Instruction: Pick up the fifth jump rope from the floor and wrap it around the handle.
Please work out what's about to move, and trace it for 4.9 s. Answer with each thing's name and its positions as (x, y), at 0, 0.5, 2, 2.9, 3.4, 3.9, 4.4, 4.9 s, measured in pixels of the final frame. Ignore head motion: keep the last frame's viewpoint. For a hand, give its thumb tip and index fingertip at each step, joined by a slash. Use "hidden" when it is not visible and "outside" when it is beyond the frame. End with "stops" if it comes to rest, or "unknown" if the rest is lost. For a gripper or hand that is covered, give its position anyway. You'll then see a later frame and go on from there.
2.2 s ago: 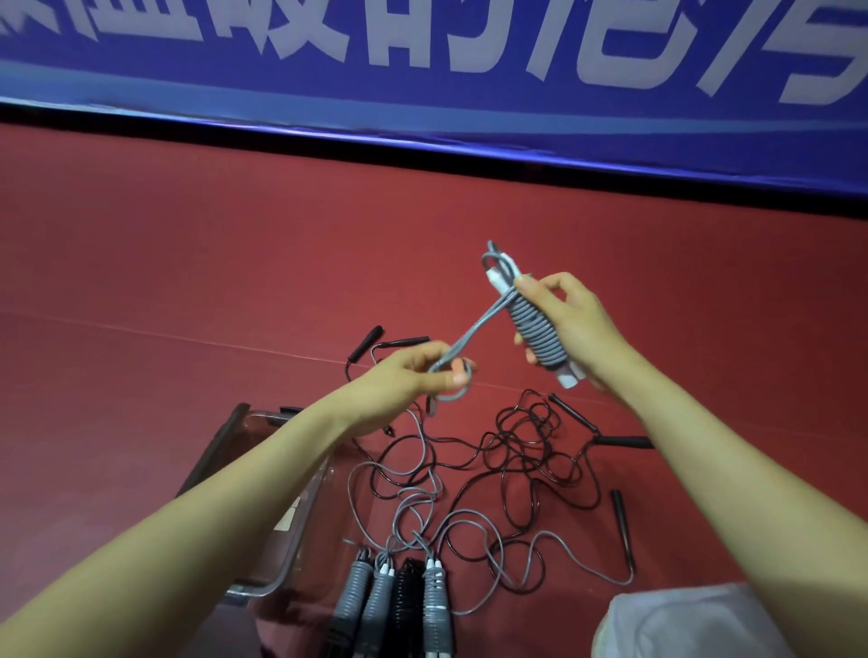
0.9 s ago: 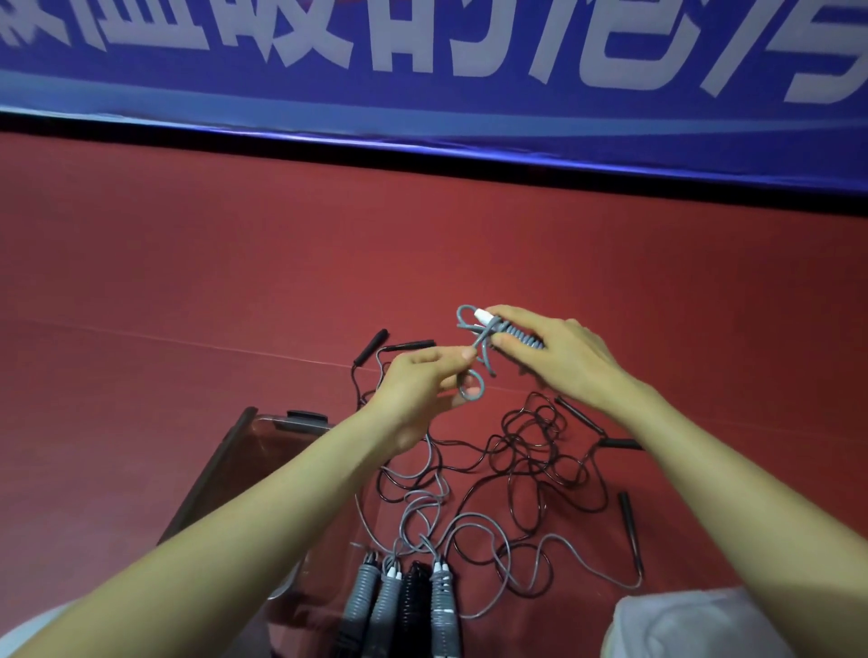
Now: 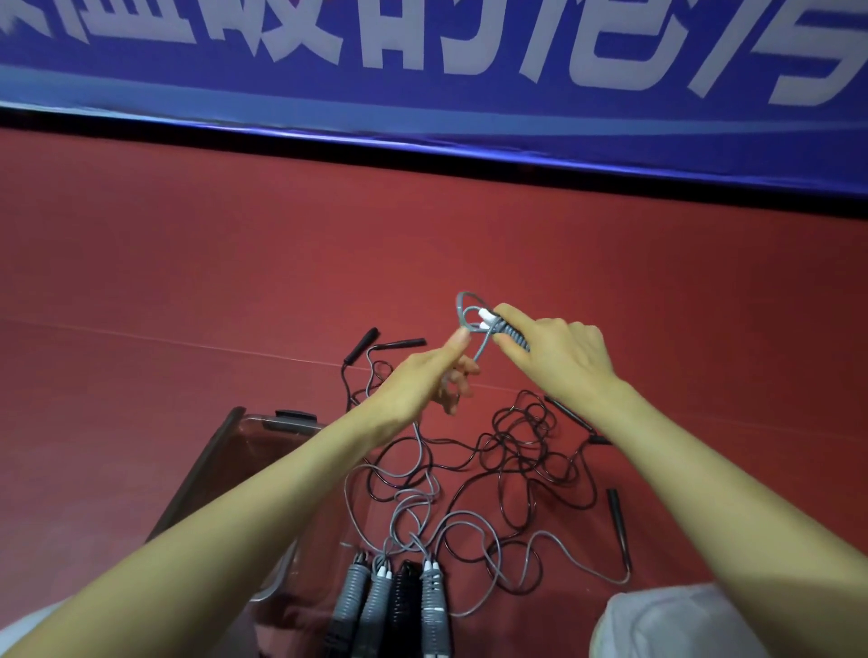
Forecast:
gray jump rope with white handles: (510, 332) (480, 354) (470, 401) (478, 361) (446, 364) (434, 362) (425, 358) (433, 368)
left hand: (475, 323)/(477, 378) (482, 358)/(462, 378) (454, 380)/(459, 378) (461, 329)/(468, 305) (456, 324)/(474, 313) (448, 323)/(463, 317) (444, 319)/(461, 315) (449, 329)/(463, 317)
right hand: (498, 327)/(496, 303) (467, 352)/(462, 313) (450, 410)/(476, 373) (466, 303)/(442, 297) (480, 305)/(477, 299) (502, 277)/(487, 288) (492, 293)/(471, 273) (478, 301)/(479, 295)

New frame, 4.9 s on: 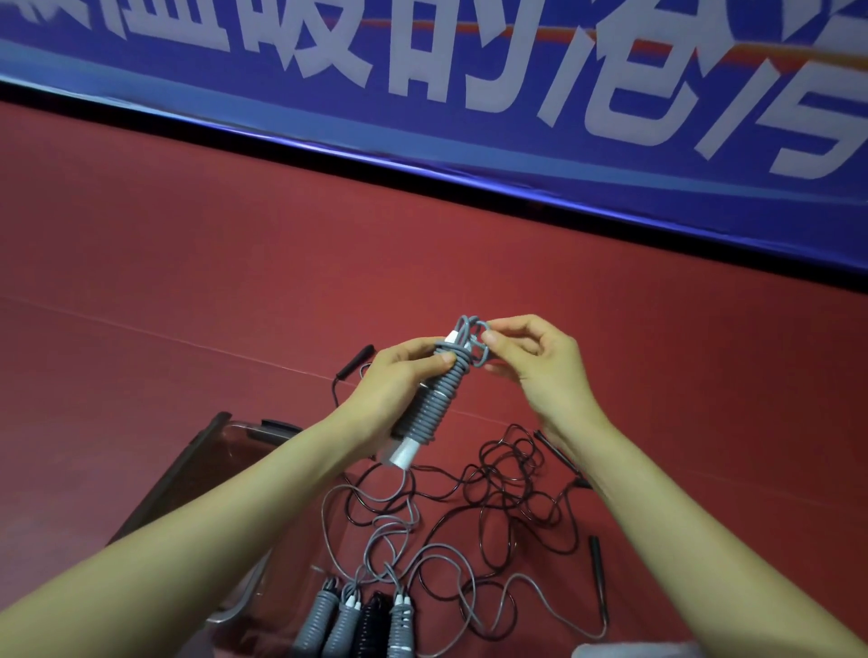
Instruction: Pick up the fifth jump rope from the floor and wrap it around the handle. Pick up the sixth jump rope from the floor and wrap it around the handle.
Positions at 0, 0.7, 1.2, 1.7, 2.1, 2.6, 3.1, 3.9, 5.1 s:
gray jump rope with white handles: (433, 397) (426, 409) (411, 427) (426, 426) (447, 452) (456, 460) (449, 447) (401, 573) (330, 640)
left hand: (453, 360)/(467, 350) (466, 370)/(472, 350) (452, 400)/(473, 384) (488, 383)/(472, 382) (488, 407)/(466, 398) (488, 416)/(481, 405) (450, 391)/(441, 384) (380, 583)/(397, 547) (309, 644)/(311, 625)
right hand: (484, 336)/(486, 330) (484, 354)/(480, 338) (477, 385)/(479, 373) (468, 350)/(477, 367) (512, 324)/(517, 335) (524, 326)/(529, 339) (442, 446)/(459, 369) (398, 588)/(408, 535) outside/(348, 612)

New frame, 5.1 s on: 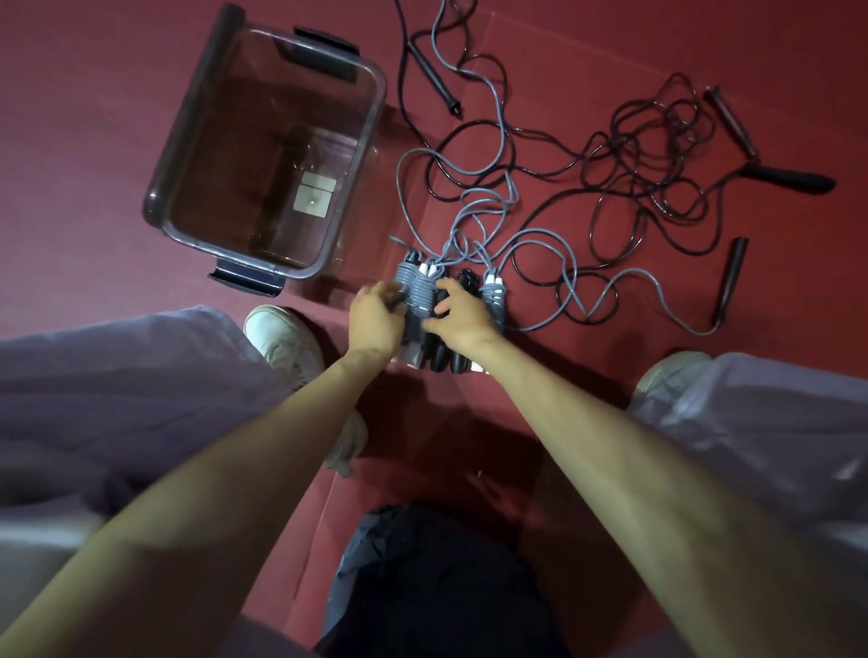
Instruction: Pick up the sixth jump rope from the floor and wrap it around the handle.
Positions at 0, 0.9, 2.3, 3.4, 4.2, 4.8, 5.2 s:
gray jump rope with black handles: (480, 217) (480, 217) (646, 111) (710, 29) outside outside outside
left hand: (399, 308)/(398, 293) (454, 171)/(458, 155) outside (615, 61)/(593, 70) outside outside outside
right hand: (424, 325)/(436, 286) (529, 153)/(525, 137) outside outside outside outside/(669, 43) outside

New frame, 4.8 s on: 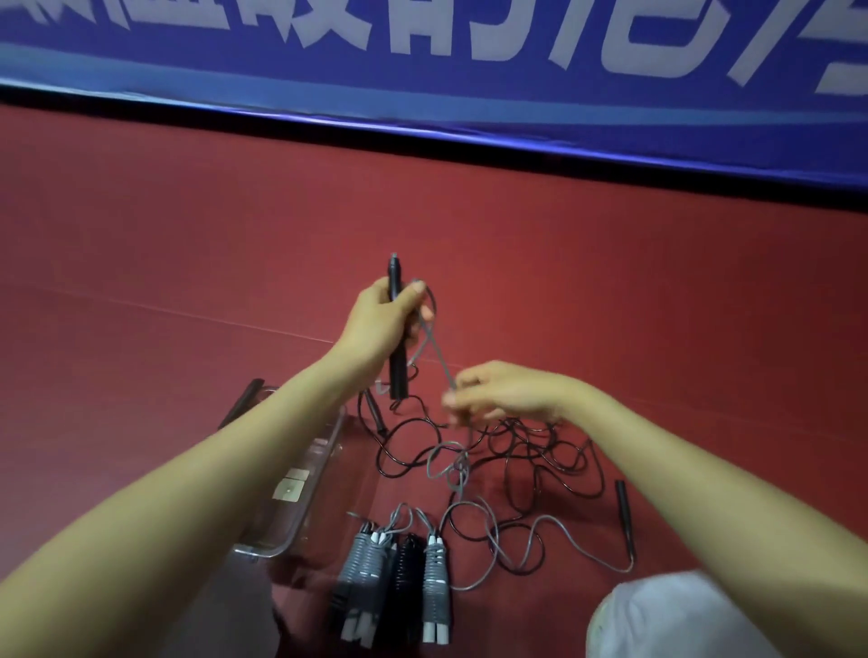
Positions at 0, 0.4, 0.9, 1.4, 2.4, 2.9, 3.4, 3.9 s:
gray jump rope with black handles: (442, 373) (458, 394) (428, 378) (479, 371) (456, 375) (470, 312) (458, 367) (457, 348)
left hand: (420, 286)/(418, 297) (395, 337)/(388, 317) (410, 308)/(403, 314) (373, 352)/(382, 335) (462, 331)/(460, 346) (354, 349)/(349, 362) (461, 361)/(440, 326) (477, 360)/(462, 338)
right hand: (442, 402)/(448, 414) (481, 367)/(486, 381) (480, 403)/(481, 409) (496, 341)/(512, 357) (467, 336)/(491, 324) (544, 268)/(534, 279) (488, 280)/(477, 294) (501, 273)/(480, 277)

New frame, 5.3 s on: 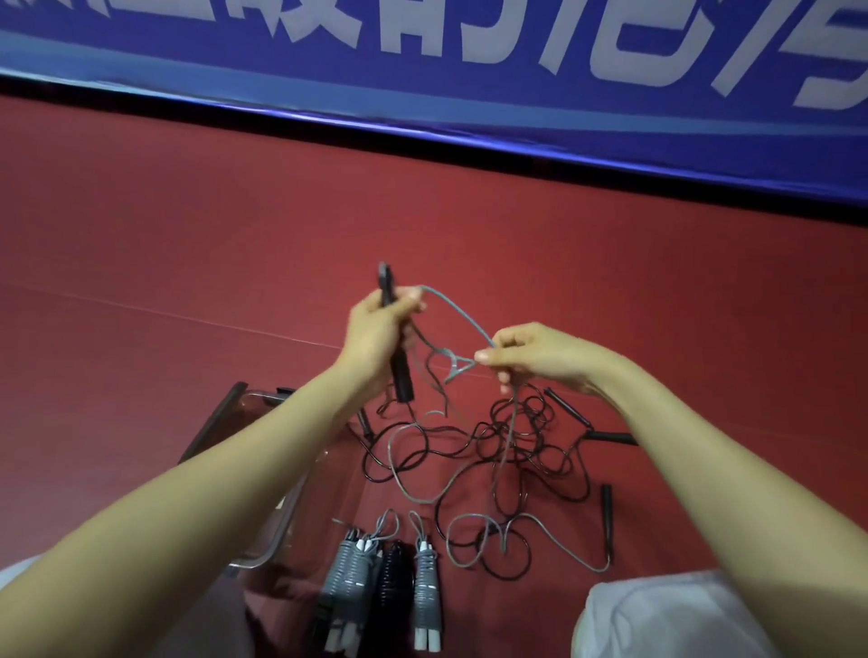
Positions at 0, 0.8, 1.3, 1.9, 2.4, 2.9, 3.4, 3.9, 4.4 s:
gray jump rope with black handles: (450, 369) (435, 395) (433, 424) (425, 428) (401, 439) (416, 389) (427, 411) (400, 405) (446, 368)
left hand: (416, 300)/(416, 298) (442, 311)/(437, 316) (464, 370)/(462, 363) (461, 347)/(457, 328) (390, 310)/(367, 285) (402, 249)/(395, 245) (454, 323)/(450, 318) (412, 313)/(399, 289) (443, 279)/(438, 290)
right hand: (475, 362)/(497, 368) (476, 369)/(492, 376) (465, 350)/(470, 366) (470, 330)/(470, 354) (498, 324)/(502, 346) (491, 382)/(503, 399) (468, 330)/(476, 345) (477, 328)/(478, 347) (463, 349)/(470, 346)

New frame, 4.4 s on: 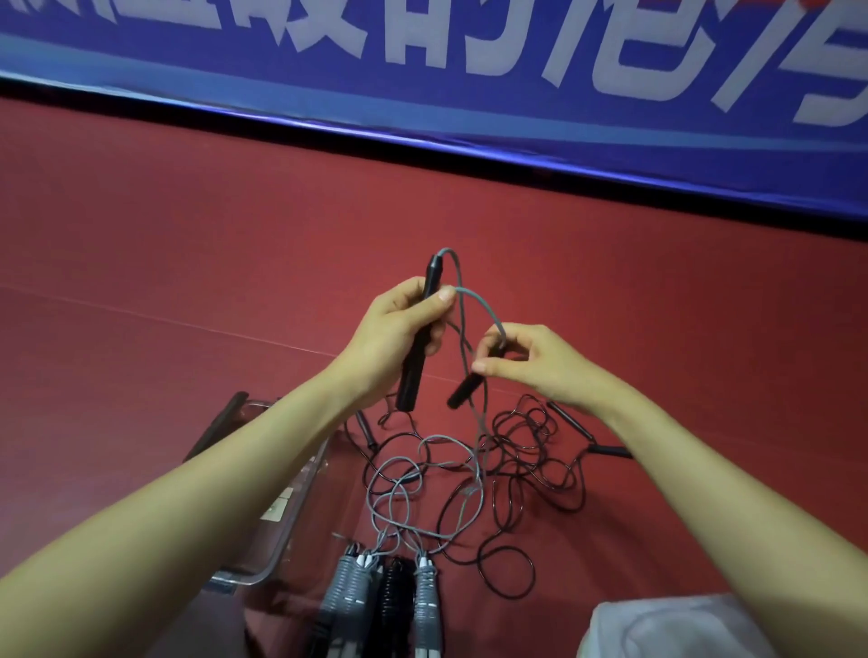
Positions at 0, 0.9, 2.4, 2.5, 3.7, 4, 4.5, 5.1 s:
gray jump rope with black handles: (454, 387) (460, 368) (479, 355) (493, 332) (504, 306) (466, 308) (459, 327) (455, 340)
left hand: (453, 296)/(448, 307) (449, 340)/(449, 327) (426, 337)/(400, 339) (433, 321)/(409, 344) (467, 317)/(455, 313) (447, 283)/(451, 291) (413, 275)/(394, 260) (456, 308)/(467, 315)
right hand: (471, 366)/(479, 364) (462, 341)/(451, 339) (497, 372)/(502, 377) (512, 345)/(517, 339) (483, 283)/(480, 295) (433, 331)/(445, 318) (432, 359)/(450, 349) (417, 358)/(417, 346)

